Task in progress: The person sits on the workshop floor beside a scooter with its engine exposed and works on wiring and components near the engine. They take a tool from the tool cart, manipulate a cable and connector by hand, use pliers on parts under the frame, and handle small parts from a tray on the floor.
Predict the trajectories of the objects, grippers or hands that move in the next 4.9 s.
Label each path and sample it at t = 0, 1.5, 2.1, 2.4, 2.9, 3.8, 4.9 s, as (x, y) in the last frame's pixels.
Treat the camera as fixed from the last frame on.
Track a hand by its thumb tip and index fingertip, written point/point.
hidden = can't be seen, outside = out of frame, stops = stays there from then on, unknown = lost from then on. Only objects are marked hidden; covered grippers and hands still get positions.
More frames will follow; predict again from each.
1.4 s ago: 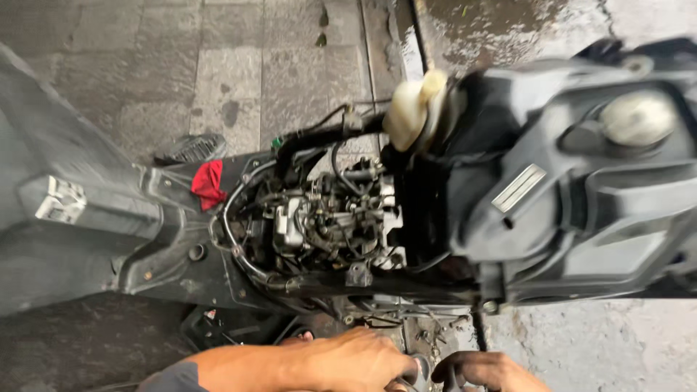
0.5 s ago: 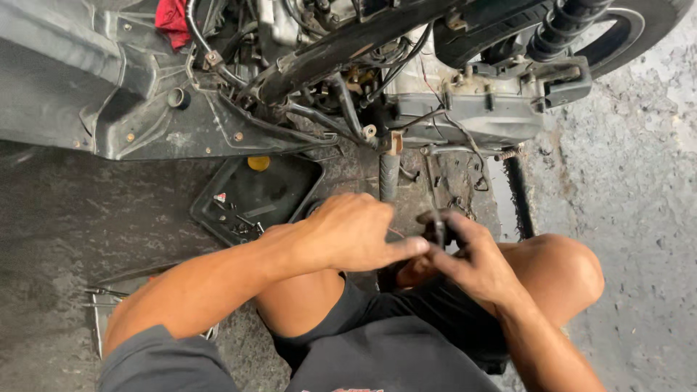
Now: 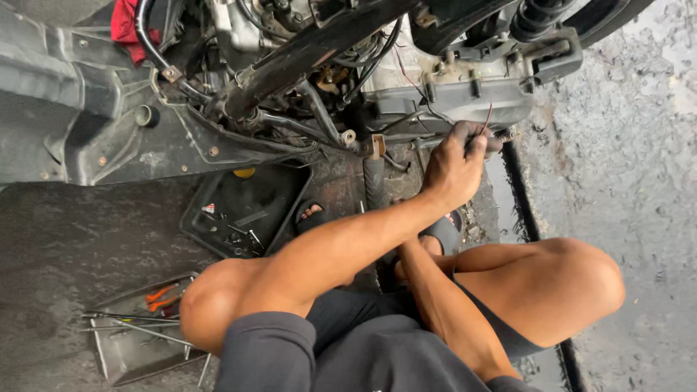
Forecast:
thin red and black electrical cable: (470, 131) (430, 125) (431, 133) (430, 131) (437, 118) (434, 119) (433, 125)
left hand: (479, 139)/(482, 139) (426, 138)/(426, 137) (426, 128)/(428, 122) (414, 126)/(421, 126) (432, 114)/(434, 108) (420, 116)/(422, 113) (435, 135)/(427, 125)
right hand: (386, 191)/(384, 195) (452, 108)/(444, 112) (448, 121)/(443, 120) (453, 115)/(447, 116) (453, 112)/(449, 112) (450, 118)/(454, 113) (441, 117)/(439, 125)

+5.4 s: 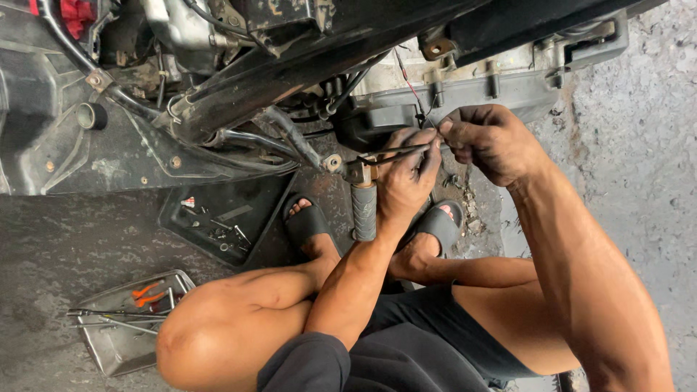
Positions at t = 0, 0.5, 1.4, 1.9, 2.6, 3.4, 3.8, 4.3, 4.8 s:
thin red and black electrical cable: (436, 131) (431, 127) (426, 130) (431, 124) (439, 125) (435, 120) (433, 118) (435, 120) (431, 116)
left hand: (436, 141)/(433, 133) (430, 133)/(429, 133) (436, 152)/(426, 131) (431, 140)/(434, 133) (431, 136)/(435, 128) (432, 130)/(431, 123) (429, 127)/(429, 121) (431, 129)/(432, 119) (424, 126)/(427, 117)
right hand: (446, 129)/(445, 133) (439, 131)/(441, 129) (439, 133)/(445, 132) (440, 125)/(443, 124) (450, 133)/(457, 119) (443, 126)/(447, 118) (443, 125)/(449, 119) (444, 123)/(449, 123) (440, 125)/(446, 111)

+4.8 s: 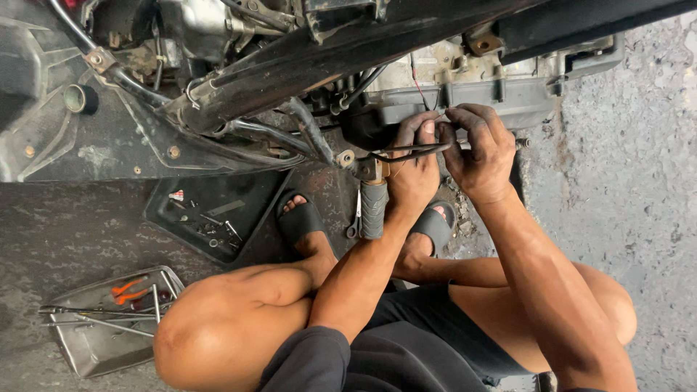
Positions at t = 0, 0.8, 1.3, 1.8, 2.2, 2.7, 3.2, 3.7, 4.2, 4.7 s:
thin red and black electrical cable: (438, 114) (437, 121) (438, 119) (435, 125) (434, 127) (432, 127) (431, 129) (434, 130) (448, 125) (453, 133)
left hand: (430, 124)/(433, 116) (434, 132)/(438, 124) (435, 126)/(439, 121) (431, 136)/(438, 130) (429, 138)/(438, 131) (432, 143)/(437, 132) (437, 148)/(438, 139) (451, 159)/(439, 149) (444, 151)/(443, 135) (452, 126)/(471, 116)
right hand: (447, 124)/(454, 110) (454, 126)/(452, 127) (449, 125)/(456, 120) (449, 129)/(451, 132) (453, 140)/(452, 128) (449, 129)/(447, 137) (447, 130)/(446, 137) (459, 127)/(452, 134) (460, 128)/(460, 137) (473, 146)/(468, 155)

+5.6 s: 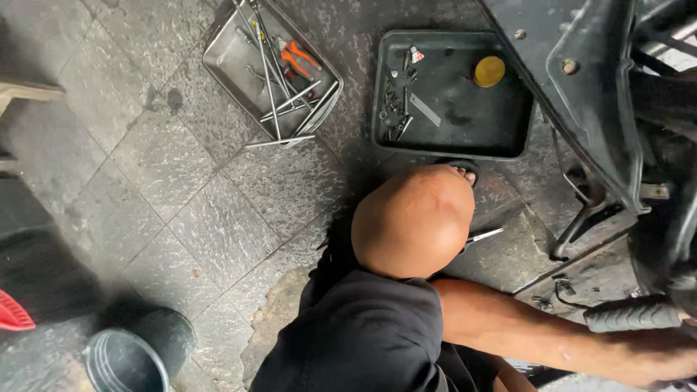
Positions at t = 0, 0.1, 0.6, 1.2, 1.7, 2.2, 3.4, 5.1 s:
orange-handled pliers: (295, 56) (295, 56) (295, 56) (295, 55) (322, 42) outside outside (494, 270)
left hand: outside outside (592, 361)/(586, 367) (325, 37)/(316, 37) (319, 20)/(328, 8) outside outside outside
right hand: (633, 327)/(616, 323) (632, 331)/(614, 326) (604, 342)/(588, 336) outside outside outside outside (494, 286)/(490, 283)

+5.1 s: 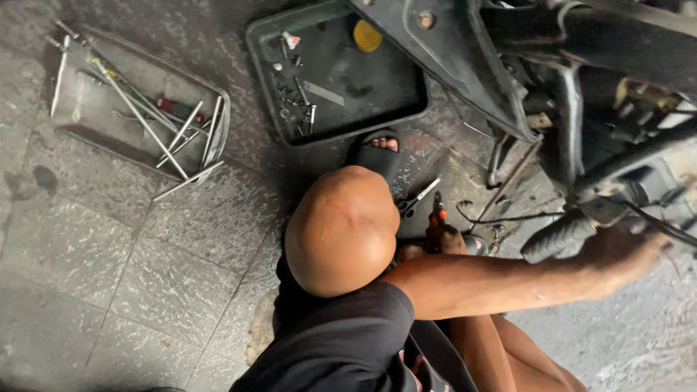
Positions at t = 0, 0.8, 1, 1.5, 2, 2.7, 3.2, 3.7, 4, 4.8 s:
orange-handled pliers: (439, 216) (427, 188) stops
roll of black electrical tape: outside outside outside outside outside outside (679, 254) (681, 251) (674, 247) (611, 242)
thin red and black electrical cable: (667, 223) (674, 250) (674, 250) (674, 250) (674, 250) (649, 245) (631, 236) (615, 229) (624, 229) (649, 230)
left hand: (680, 231)/(667, 256) outside outside outside outside (654, 247)/(649, 242) (616, 229)/(616, 239) (607, 234)/(589, 236) (613, 226)/(600, 231) (643, 237)/(638, 255)
right hand: (442, 232)/(440, 229) (431, 199)/(434, 196) (433, 240)/(434, 233) outside outside outside (676, 259)/(667, 243) (660, 249)/(659, 235) (657, 254)/(650, 236) (633, 230)/(623, 225)

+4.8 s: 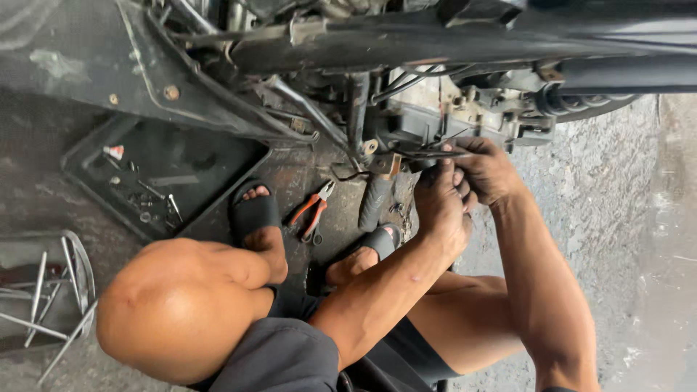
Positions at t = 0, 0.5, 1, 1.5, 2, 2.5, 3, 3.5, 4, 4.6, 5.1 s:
roll of black electrical tape: (438, 172) (424, 163) (472, 149) (473, 147) (478, 147) (451, 174) (471, 161) (452, 154) (455, 174) (453, 156) (463, 184)
thin red and black electrical cable: (446, 150) (433, 145) (441, 150) (437, 161) (444, 155) (436, 159) (438, 164) (442, 163) (437, 157) stops
left hand: (447, 157)/(452, 172) (435, 145)/(436, 142) (437, 156)/(437, 156) (438, 157)/(436, 168) (452, 161)/(451, 172) (449, 174)/(450, 172) (443, 172)/(446, 172) (447, 170)/(456, 177) (442, 173)/(442, 179) (445, 171)/(450, 178) (446, 179)/(443, 173)
right hand: (448, 154)/(442, 155) (431, 157)/(434, 153) (452, 155)/(460, 149) (451, 149)/(454, 148) (457, 151)/(465, 149) (423, 176)/(440, 158) (456, 171)/(466, 169) (453, 157)/(447, 152) (450, 186)/(445, 163) (460, 161)/(448, 154) (459, 191)/(453, 168)

